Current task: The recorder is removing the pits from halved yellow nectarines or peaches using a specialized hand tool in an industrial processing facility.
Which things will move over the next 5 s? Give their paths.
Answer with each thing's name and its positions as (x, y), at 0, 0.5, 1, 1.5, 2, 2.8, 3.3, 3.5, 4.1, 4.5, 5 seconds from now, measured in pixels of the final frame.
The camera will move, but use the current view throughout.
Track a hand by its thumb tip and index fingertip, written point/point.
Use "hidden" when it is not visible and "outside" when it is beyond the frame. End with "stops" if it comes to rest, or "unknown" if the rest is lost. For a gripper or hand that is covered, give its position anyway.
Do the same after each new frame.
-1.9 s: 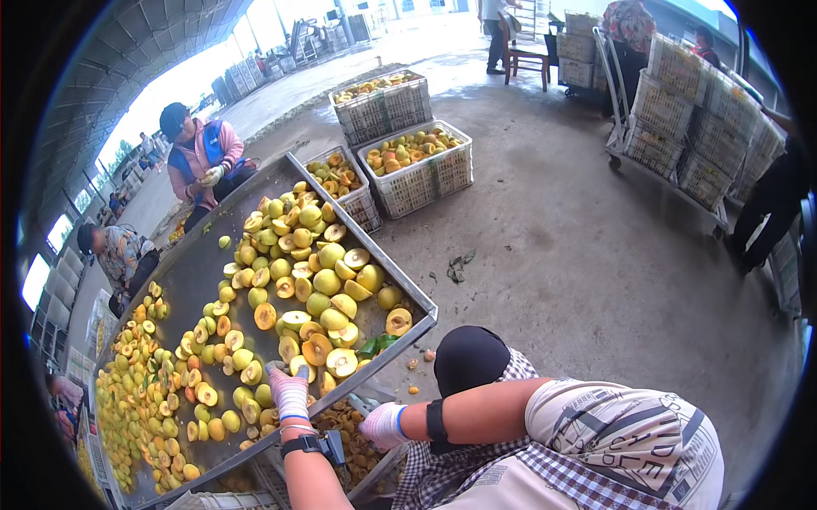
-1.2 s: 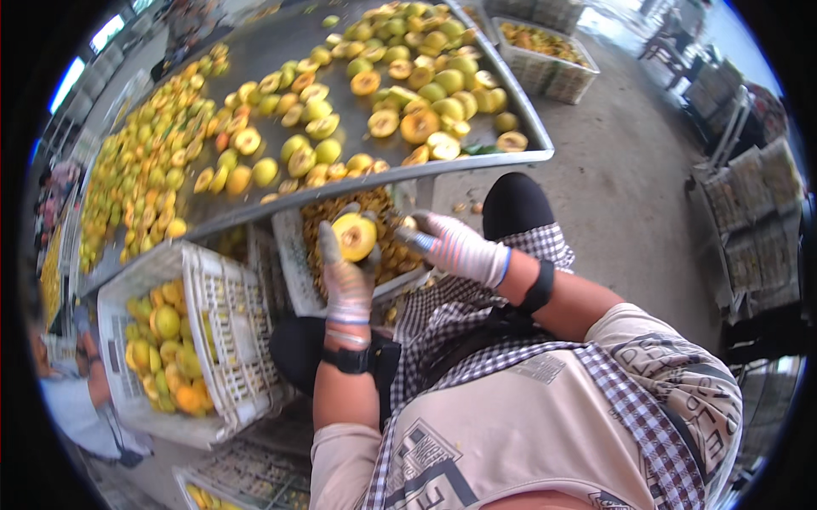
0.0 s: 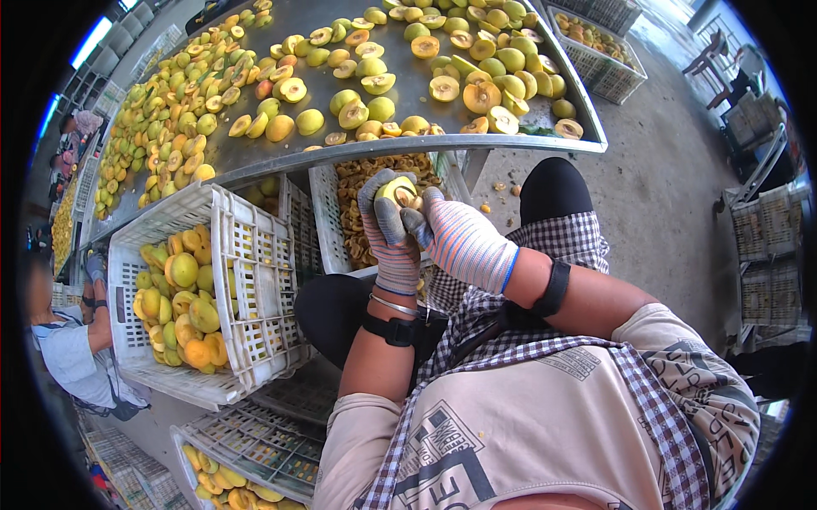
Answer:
metal pitting tool: (412, 204) (411, 204) (408, 205) (409, 208) (408, 201) (446, 201) (451, 200) (434, 194) (416, 201) (412, 201) (412, 208)
yellow peach half: (397, 194) (399, 195) (400, 196) (400, 197) (388, 191) (413, 188) (412, 191) (414, 188) (408, 189) (403, 192) (406, 197)
left hand: (384, 205)/(388, 174) (380, 200)/(391, 178) (375, 194)/(394, 177) (381, 198)/(396, 177) (369, 196)/(381, 175) (426, 193)/(419, 182) (404, 178)/(409, 168) (382, 178)/(411, 163) (375, 189)/(403, 167) (373, 191)/(398, 169) (371, 187)/(404, 174)
right hand: (418, 227)/(432, 204) (415, 225)/(426, 204) (412, 224)/(413, 217) (409, 221)/(416, 217) (406, 225)/(424, 207) (453, 225)/(462, 210) (436, 217)/(446, 205) (433, 207)/(452, 197) (418, 213)/(441, 203) (418, 220)/(433, 203) (416, 225)/(428, 211)

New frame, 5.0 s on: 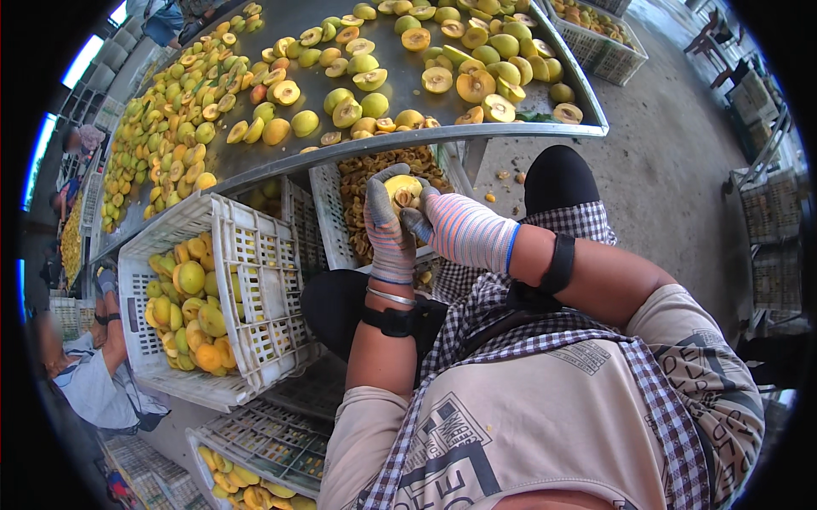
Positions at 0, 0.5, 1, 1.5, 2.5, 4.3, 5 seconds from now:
metal pitting tool: (411, 203) (410, 206) (412, 207) (425, 205) (411, 205) (460, 223) (456, 219)
left hand: (366, 185)/(400, 170) (364, 184)/(400, 174) (368, 183)/(402, 175) (391, 172)/(417, 177) (369, 181)/(402, 172) (420, 179)/(407, 159) (365, 102)/(345, 100)
right hand: (416, 220)/(428, 205) (414, 224)/(426, 210) (424, 233)/(434, 209) (443, 228)/(446, 208) (399, 232)/(413, 227) (460, 236)/(465, 221) (462, 231)/(465, 212)

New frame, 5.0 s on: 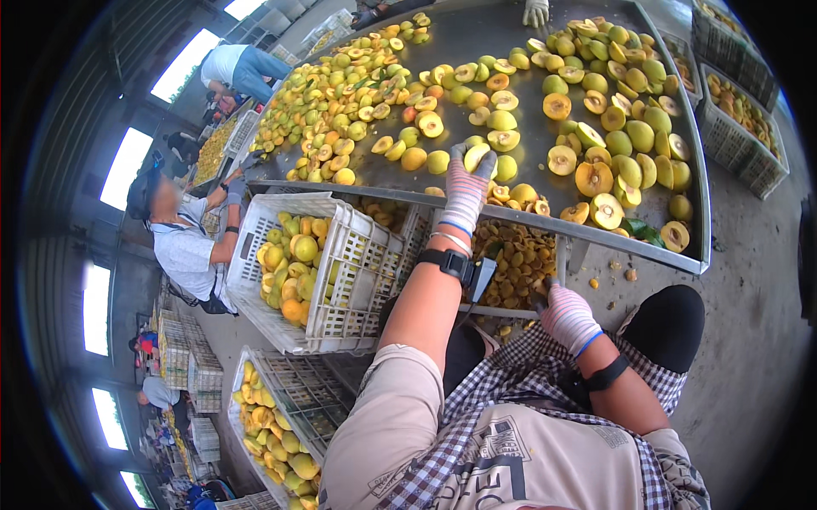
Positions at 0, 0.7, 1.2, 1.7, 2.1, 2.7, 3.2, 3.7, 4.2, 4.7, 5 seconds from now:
metal pitting tool: (544, 292) (531, 280) (527, 282) (524, 284) (527, 282) (536, 311) (535, 280) (542, 277) (535, 275) (533, 303) (544, 289)
yellow-green peach half: (477, 158) (522, 278) (519, 278) (523, 277) (528, 273) (530, 270) (531, 270) (345, 213) hidden hidden hidden
yellow-green peach half: (506, 168) (506, 168) (506, 168) (506, 168) (506, 168) (506, 168) (506, 168) (506, 168) (506, 168) (506, 168) (520, 149)
left hand: (498, 159)/(483, 150) (509, 265)/(525, 253) (502, 263)/(524, 259) (505, 255)/(529, 261) (514, 254)/(534, 260) (517, 251)/(536, 256) (524, 250)/(538, 260) (318, 210)/(345, 195) (532, 275)/(530, 260) (518, 164)/(498, 145) (532, 155)/(509, 135)
right hand: (542, 305)/(555, 288) (529, 292)/(543, 290) (519, 295)/(531, 292) (520, 288)/(520, 296) (522, 289)/(527, 293) (535, 279)/(523, 311) (523, 295)/(535, 296) (545, 302)/(555, 279) (534, 303)/(547, 285) (534, 318)/(545, 304) (539, 304)/(553, 289)

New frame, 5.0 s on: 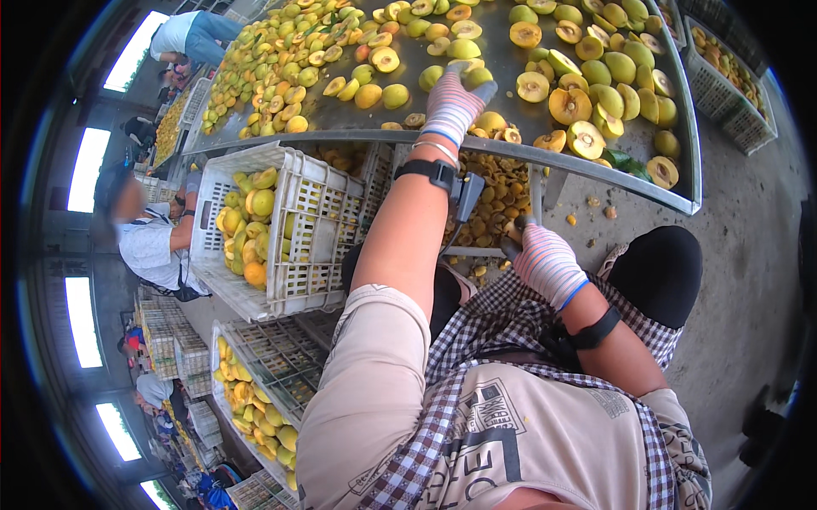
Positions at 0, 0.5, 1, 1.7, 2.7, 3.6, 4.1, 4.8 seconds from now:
metal pitting tool: (514, 231) (504, 211) (503, 211) (502, 213) (505, 211) (481, 217) (496, 208) (499, 218)
yellow-green peach half: (477, 80) (482, 197) (498, 208) (501, 208) (509, 203) (400, 186) hidden hidden
left hand: (491, 87)/(464, 68) (453, 180)/(482, 165) (475, 188)/(501, 184) (477, 182)/(503, 184) (493, 177)/(513, 188) (373, 172)/(391, 158) (495, 209)/(503, 195) (454, 62)/(439, 53)
right hand: (511, 248)/(525, 230) (499, 227)/(507, 213) (502, 229)/(516, 218) (500, 228)/(512, 225) (499, 228)/(509, 221) (476, 232)/(491, 225) (485, 220)/(481, 241) (491, 225)/(494, 229)

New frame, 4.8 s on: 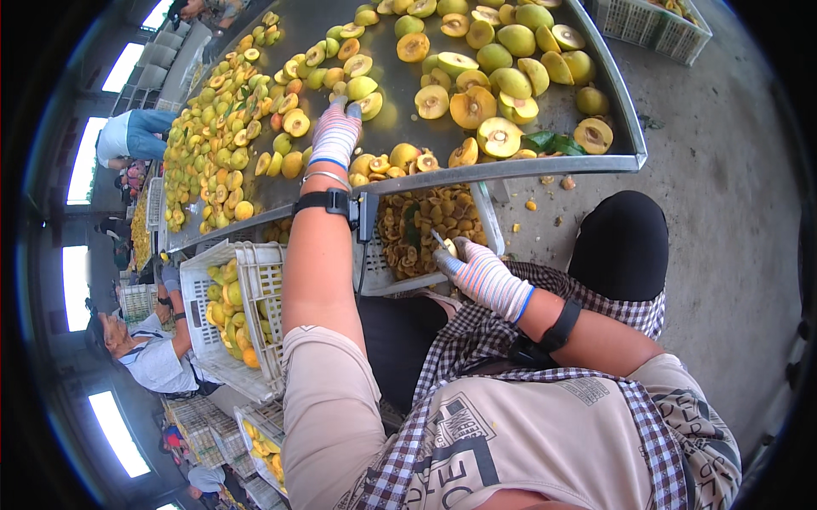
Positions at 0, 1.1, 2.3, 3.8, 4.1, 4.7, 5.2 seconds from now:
yellow-green peach half: (368, 106) (414, 250) (435, 250) (437, 249) stops
left hand: (356, 104)/(341, 99) (417, 240)/(418, 220) (401, 243)/(432, 220) (407, 240)/(436, 223) (407, 229)/(440, 224) (417, 243)/(437, 224) (420, 224)/(449, 227)
right hand: (435, 255)/(445, 254) (447, 256)/(459, 238) (440, 262)/(451, 255) (435, 261)/(439, 273) (435, 270)/(455, 265) (442, 282)/(454, 268) (450, 276)/(463, 262)

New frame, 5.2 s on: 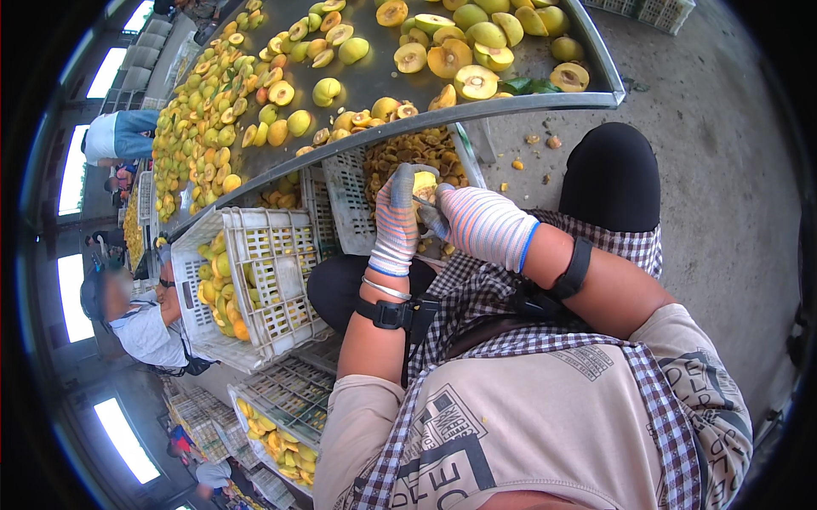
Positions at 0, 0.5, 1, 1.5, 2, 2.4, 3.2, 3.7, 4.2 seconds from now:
metal pitting tool: (428, 201) (422, 200) (414, 180) (432, 188) (436, 214) (447, 208) (413, 179) (422, 166) (410, 184)
yellow-green peach half: (424, 186) (418, 187) (399, 200) (179, 274) hidden hidden hidden hidden hidden
yellow-green peach half: (327, 92) (327, 92) (327, 92) (327, 92) (326, 94) (331, 88) (380, 178) (383, 198) (387, 192)
left hand: (402, 167)/(431, 172) (393, 181)/(418, 171) (382, 167)/(403, 177) (168, 293)/(178, 264) (337, 99)/(315, 82) (345, 86)/(320, 83) (359, 189)/(384, 161) (349, 186)/(384, 171) (355, 190)/(391, 164)
right hand: (435, 221)/(448, 207) (417, 210)/(432, 236) (448, 200)/(448, 183) (444, 199)/(448, 182) (456, 226)/(454, 215) (459, 222)/(459, 202) (416, 198)/(422, 184) (423, 185)/(438, 164) (422, 203)/(436, 181)

